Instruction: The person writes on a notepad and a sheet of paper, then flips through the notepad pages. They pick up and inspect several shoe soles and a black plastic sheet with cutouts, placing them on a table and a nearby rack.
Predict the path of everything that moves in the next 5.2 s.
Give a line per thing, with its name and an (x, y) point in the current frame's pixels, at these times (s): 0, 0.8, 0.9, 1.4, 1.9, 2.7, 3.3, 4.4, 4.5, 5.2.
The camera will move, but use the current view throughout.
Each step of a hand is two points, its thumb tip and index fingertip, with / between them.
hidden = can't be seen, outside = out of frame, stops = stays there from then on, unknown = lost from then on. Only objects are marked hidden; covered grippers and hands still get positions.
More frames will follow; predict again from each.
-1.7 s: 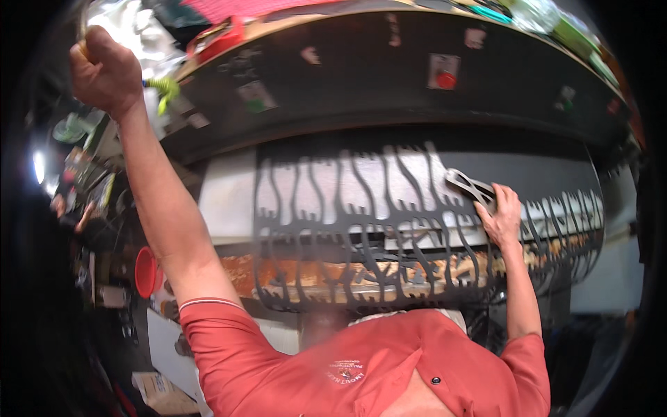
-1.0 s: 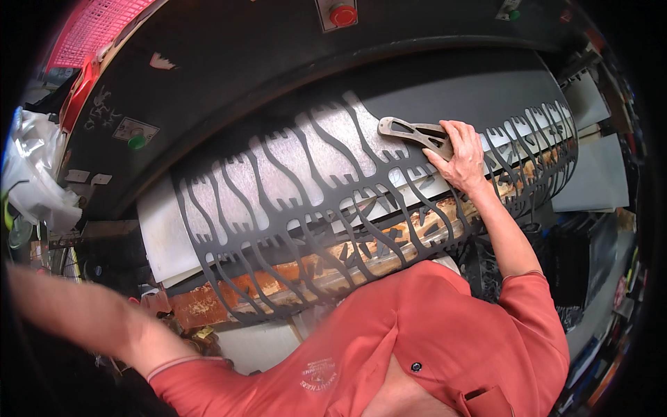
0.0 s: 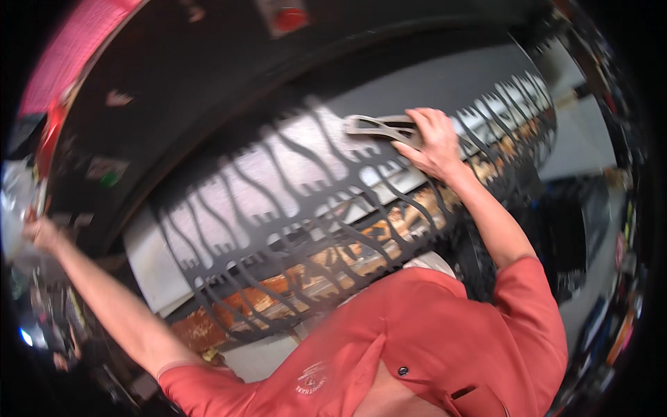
metal cutting die: (386, 128) (391, 126) (409, 115) (414, 120) (374, 123) (374, 120) (439, 63) hidden hidden hidden
thin beige hose: (33, 208) hidden hidden hidden hidden hidden (20, 243) stops
left hand: (28, 218)/(33, 206) (343, 166)/(339, 154) (363, 168)/(357, 158) (362, 158)/(358, 156) (369, 170)/(366, 171) (391, 177)/(373, 172) (300, 208)/(290, 203) (221, 241)/(203, 243) (220, 245)/(201, 244) (499, 90)/(494, 71)
right hand: (401, 143)/(411, 111) (411, 139)/(414, 106) (429, 124)/(424, 91) (438, 118)/(415, 98) (379, 99)/(353, 103) (359, 122)/(344, 90) (452, 92)/(434, 54) unknown

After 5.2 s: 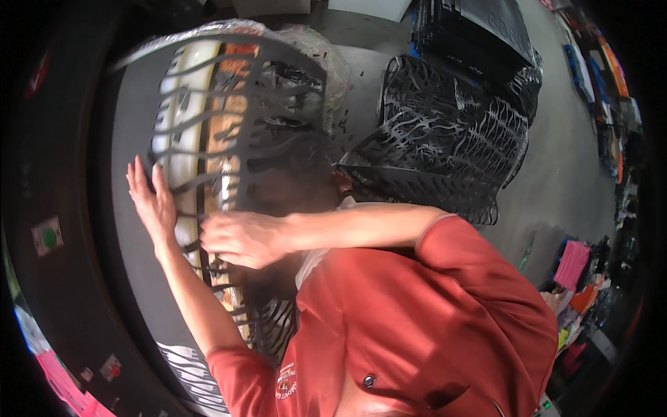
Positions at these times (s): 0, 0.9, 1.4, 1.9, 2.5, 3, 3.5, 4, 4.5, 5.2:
large black sheet with cutouts: (151, 255) (151, 255) (151, 255) (151, 255) (151, 255) (151, 255) (151, 255) (37, 182) (37, 168) (35, 175)
left hand: (155, 177)/(135, 166) (155, 140)/(129, 159) (164, 122)/(148, 155) (248, 23)/(242, 38) outside (145, 14)/(152, 13) (58, 91)/(62, 94) (36, 165)/(42, 169) (25, 160)/(24, 167) (41, 152)/(41, 166)
right hand: (225, 254)/(210, 238) (352, 34)/(347, 34) outside/(378, 2) outside outside outside outside (136, 8)/(141, 6) (82, 51)/(84, 52) (76, 75)/(78, 77)

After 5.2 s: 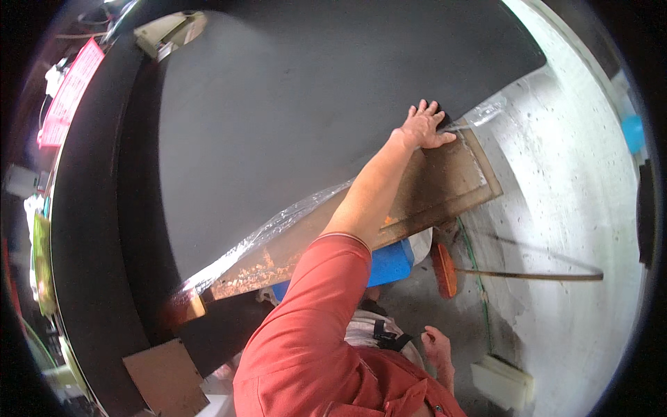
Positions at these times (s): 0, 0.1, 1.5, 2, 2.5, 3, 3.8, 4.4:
large black sheet with cutouts: (297, 125) (293, 118) (87, 298) stops
left hand: (453, 142)/(441, 113) (449, 144)/(438, 116) (286, 391)/(293, 389) (264, 408)/(269, 405) outside outside (197, 415)/(200, 416) (156, 382)/(159, 381)
right hand: (425, 336)/(427, 329) (427, 331)/(428, 323) (275, 349)/(273, 341) (228, 416)/(227, 412) outside/(201, 411) outside/(191, 413) (149, 402)/(153, 398) (115, 330)/(123, 327)

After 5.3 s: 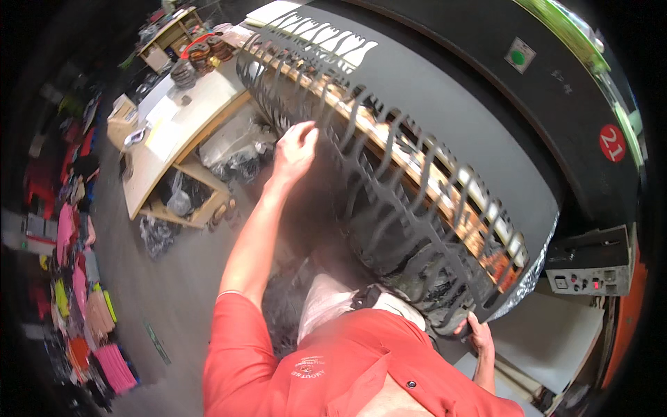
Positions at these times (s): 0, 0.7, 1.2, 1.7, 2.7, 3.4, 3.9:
large black sheet with cutouts: (417, 125) (396, 90) (380, 82) (295, 101) (236, 169) (151, 141) (119, 146)
left hand: (313, 135)/(309, 127) (349, 82)/(345, 73) (345, 80)/(340, 75) (246, 185)/(247, 179) (185, 182)/(190, 186) (169, 199)/(178, 214) (157, 128)/(169, 129)
right hand: (473, 311)/(464, 323) (469, 205)/(463, 206) (456, 174)/(450, 188) (343, 304)/(335, 312) (321, 375)/(330, 385) (173, 229)/(180, 215) (141, 317)/(147, 311)

